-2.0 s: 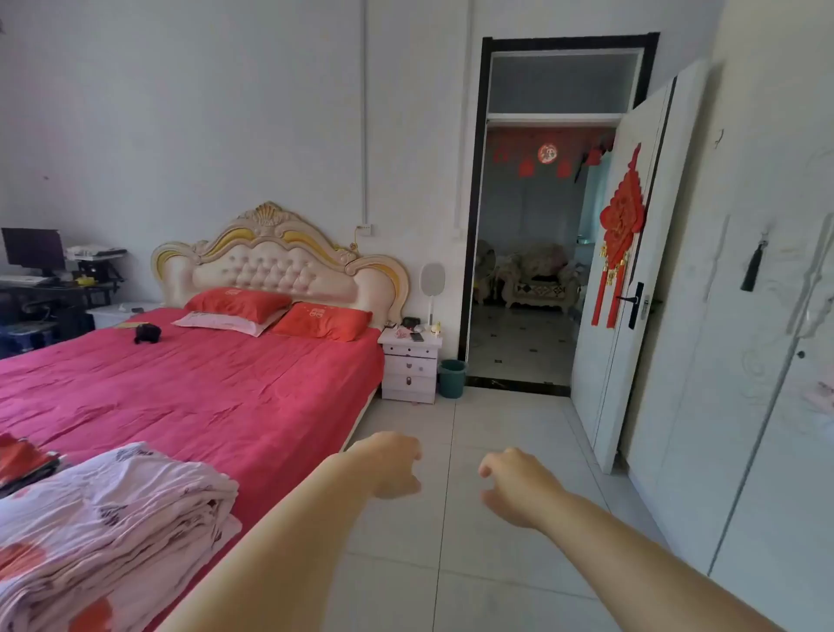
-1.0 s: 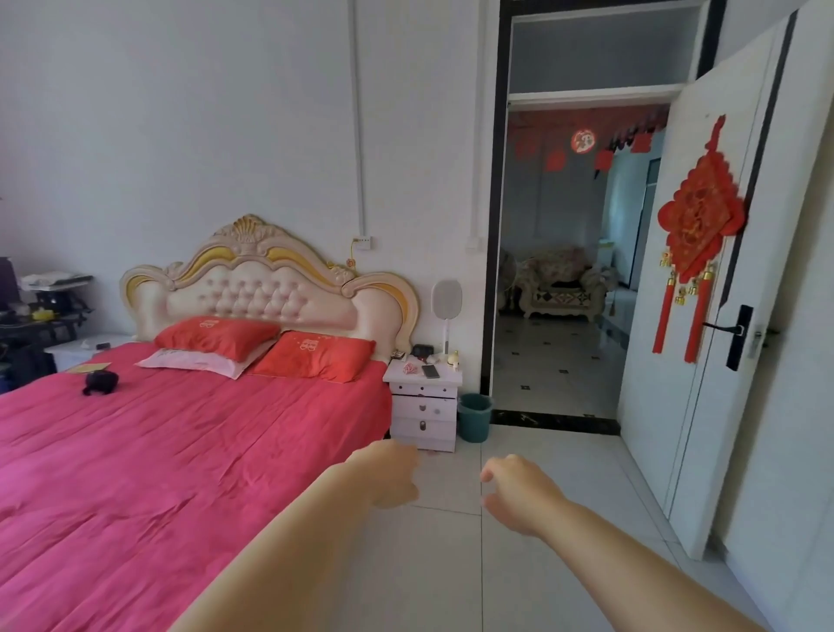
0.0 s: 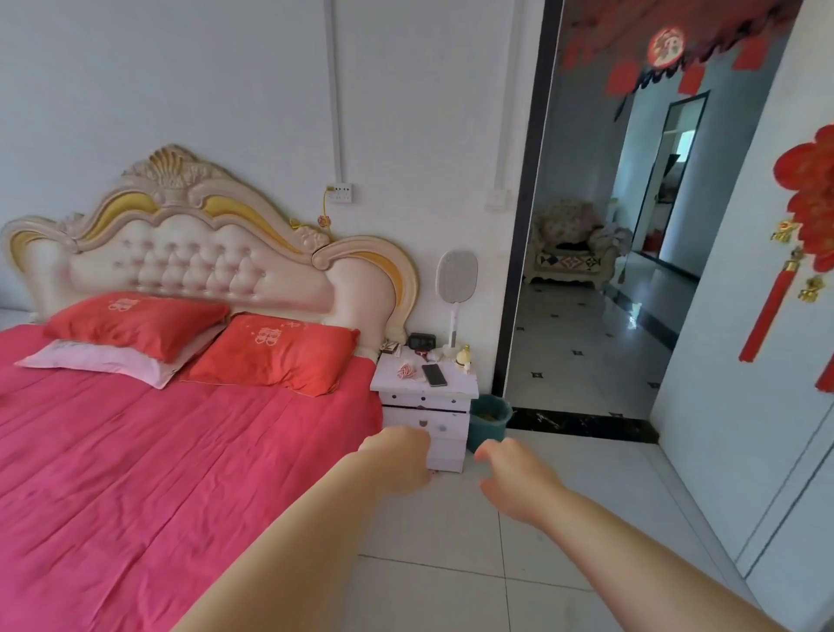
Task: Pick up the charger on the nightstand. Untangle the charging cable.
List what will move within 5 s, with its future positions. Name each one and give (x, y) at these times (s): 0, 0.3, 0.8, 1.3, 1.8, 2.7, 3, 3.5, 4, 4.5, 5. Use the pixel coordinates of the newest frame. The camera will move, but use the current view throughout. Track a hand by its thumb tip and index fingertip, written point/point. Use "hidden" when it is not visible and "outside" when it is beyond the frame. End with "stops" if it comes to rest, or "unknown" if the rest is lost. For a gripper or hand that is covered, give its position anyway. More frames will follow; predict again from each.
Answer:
white charger with pink cable: (408, 371) (408, 371) (408, 371) (408, 371) (408, 371) (408, 369) (410, 377) (406, 354) (403, 274) (402, 230) (396, 219)
left hand: (427, 467)/(421, 442) (424, 387)/(419, 374) (421, 339)/(417, 333) (405, 317)/(402, 313) (403, 317)/(400, 317) (404, 359)/(399, 362) (406, 363)/(400, 370) (407, 340)/(403, 347) (402, 264)/(405, 268) (401, 219)/(407, 224) (394, 211)/(400, 213)
right hand: (491, 470)/(480, 460) (471, 390)/(463, 377) (454, 342)/(448, 336) (424, 314)/(425, 313) (420, 313)/(419, 311) (410, 361)/(413, 361) (406, 369)/(407, 367) (405, 345)/(405, 338) (408, 270)/(409, 258) (413, 227)/(410, 223) (422, 214)/(417, 212)

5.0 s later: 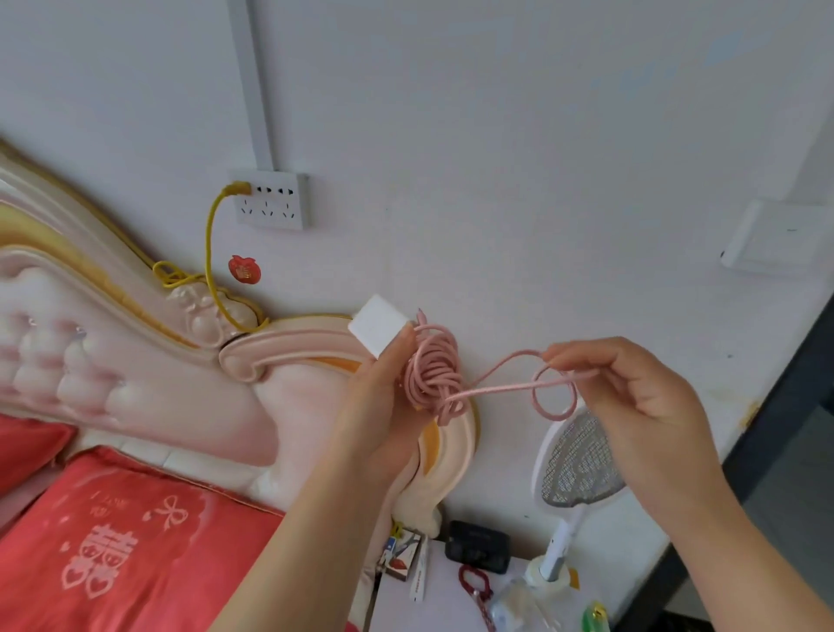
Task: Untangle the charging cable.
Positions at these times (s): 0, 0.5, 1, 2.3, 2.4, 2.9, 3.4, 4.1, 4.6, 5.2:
white charger with pink cable: (429, 362) (447, 365) (440, 359) (448, 378) (449, 376) (438, 364) (436, 362) (436, 361) (440, 356) (456, 349)
left hand: (419, 329)/(448, 332) (425, 329)/(444, 331) (410, 323)/(458, 332) (422, 348)/(432, 340) (426, 352)/(430, 339) (398, 336)/(382, 321) (398, 320)/(376, 298) (399, 319)/(387, 302) (404, 316)/(377, 291) (419, 310)/(392, 284)
right hand: (567, 369)/(545, 367) (486, 394)/(499, 330) (483, 404)/(517, 365) (503, 399)/(518, 396) (503, 403)/(516, 404) (590, 374)/(581, 356) (559, 394)/(526, 428) (476, 400)/(469, 358) (515, 364)/(517, 364) (548, 361)/(539, 362)

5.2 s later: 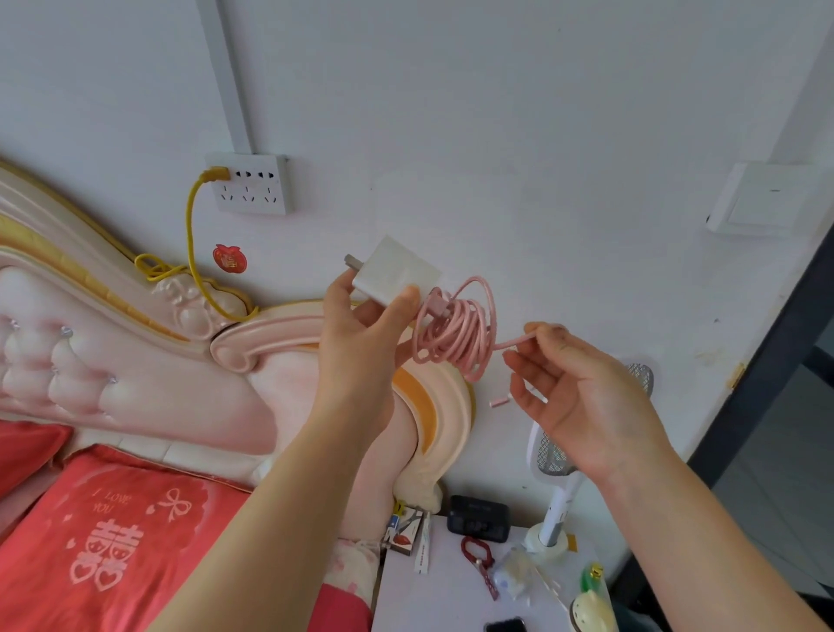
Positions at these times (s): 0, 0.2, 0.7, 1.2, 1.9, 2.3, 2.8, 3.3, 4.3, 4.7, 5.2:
white charger with pink cable: (446, 324) (447, 324) (449, 323) (437, 313) (447, 305) (439, 308) (397, 310) (402, 300) (419, 310) (397, 311) (374, 300)
left hand: (407, 288)/(378, 263) (411, 286)/(382, 257) (410, 291)/(383, 251) (385, 284)/(381, 262) (408, 256)/(415, 269) (415, 251)/(416, 250) (348, 247)/(348, 253) (336, 238)/(348, 250) (371, 244)/(366, 254) (342, 246)/(336, 259) (313, 236)/(317, 246)
right hand: (537, 331)/(528, 332) (502, 348)/(498, 355) (485, 375)/(492, 366) (481, 387)/(479, 392) (433, 347)/(462, 261) (454, 323)/(458, 280) (543, 376)/(526, 322) (603, 423)/(562, 417) (417, 352)/(436, 317) (502, 393)/(476, 355) (558, 445)/(523, 443)

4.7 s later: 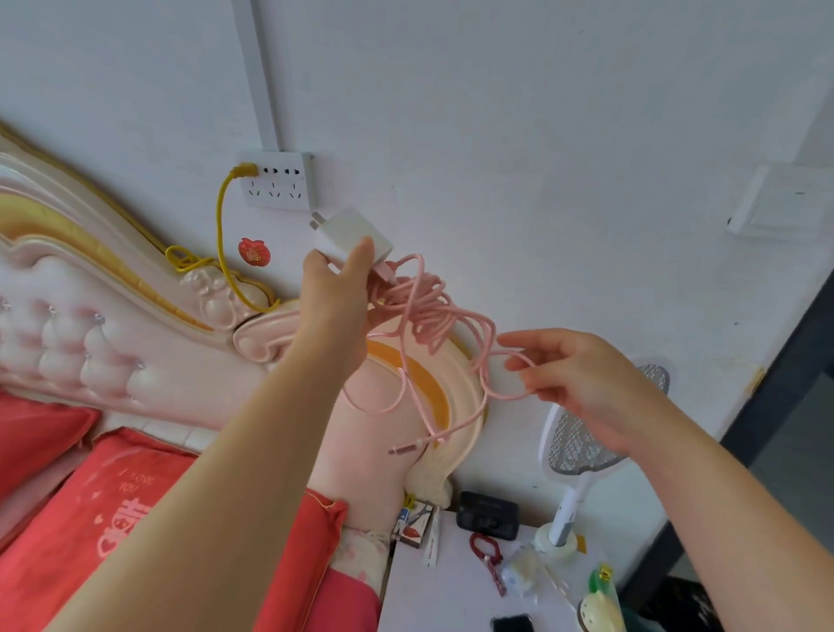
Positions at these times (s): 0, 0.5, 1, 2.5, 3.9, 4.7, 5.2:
white charger with pink cable: (417, 302) (395, 291) (442, 302) (478, 348) (463, 312) (491, 310) (475, 340)
left hand: (367, 238)/(360, 251) (340, 228)/(342, 239) (406, 232)/(398, 234) (467, 270)/(467, 259) (483, 355)/(457, 289) (442, 312)/(458, 305) (460, 313)/(466, 317)
right hand: (517, 385)/(493, 346) (570, 439)/(536, 435) (455, 325)/(471, 308) (465, 255)/(460, 228) (496, 223)/(507, 209) (553, 225)/(552, 218) (498, 255)/(503, 232)

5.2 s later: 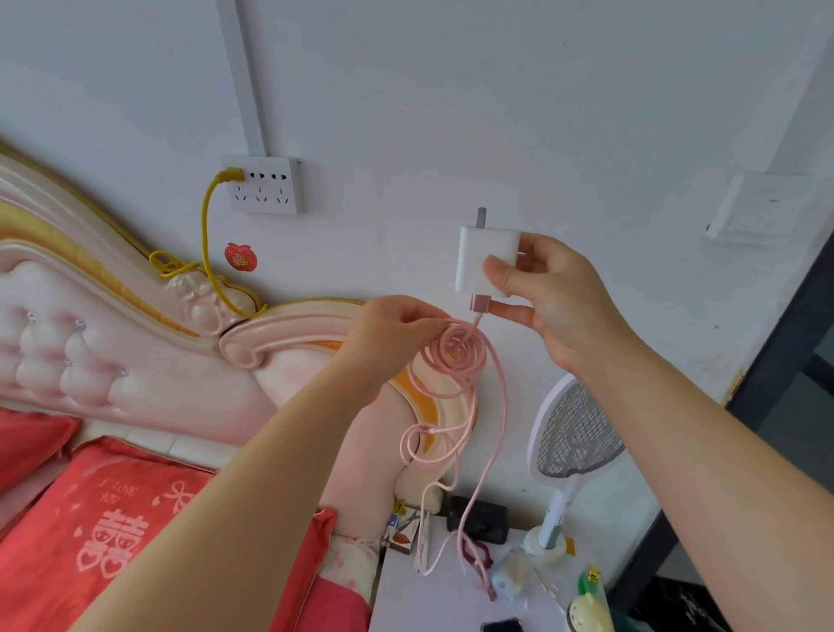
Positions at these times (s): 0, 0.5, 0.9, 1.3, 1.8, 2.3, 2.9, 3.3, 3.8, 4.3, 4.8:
white charger with pink cable: (460, 345) (453, 337) (456, 326) (460, 338) (477, 323) (466, 350) (450, 332) (438, 319) (439, 333) (428, 329) (430, 337)
left hand: (446, 319)/(451, 323) (418, 310)/(418, 325) (393, 322)/(389, 334) (394, 275)/(418, 279) (362, 358)/(377, 350) (480, 251)/(470, 240) (403, 249)/(395, 243) (350, 231)/(361, 239) (409, 228)/(407, 234) (368, 240)/(362, 241) (387, 245)/(382, 247)
right hand: (482, 261)/(487, 239) (501, 257)/(509, 237) (523, 249)/(531, 233) (503, 259)/(506, 248) (539, 231)/(543, 224) (462, 253)/(463, 228) (477, 340)/(471, 335) (513, 347)/(499, 358) (452, 370)/(455, 337) (463, 358)/(470, 308) (465, 355)/(459, 339)

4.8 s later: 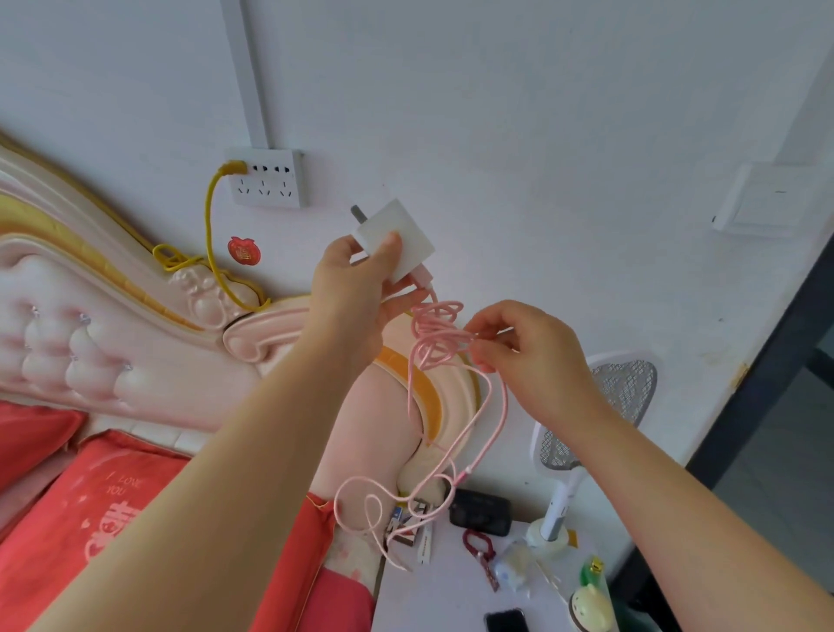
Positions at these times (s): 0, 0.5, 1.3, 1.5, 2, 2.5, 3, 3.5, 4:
white charger with pink cable: (437, 328) (444, 350) (423, 354) (422, 355) (434, 357) (434, 352) (434, 352) (409, 341) (414, 330)
left hand: (393, 237)/(388, 238) (402, 253)/(396, 256) (392, 255)/(389, 259) (392, 255)/(387, 261) (399, 258)/(393, 261) (376, 256)/(371, 263) (374, 256)/(368, 261) (337, 238)/(338, 247) (364, 215)/(368, 227)
right hand: (471, 346)/(465, 330) (471, 332)/(476, 331) (461, 371)/(459, 361) (453, 376)/(447, 363) (450, 366)/(466, 363) (470, 377)/(472, 369) (478, 385)/(467, 382) (499, 421)/(507, 422) (447, 406)/(441, 381)

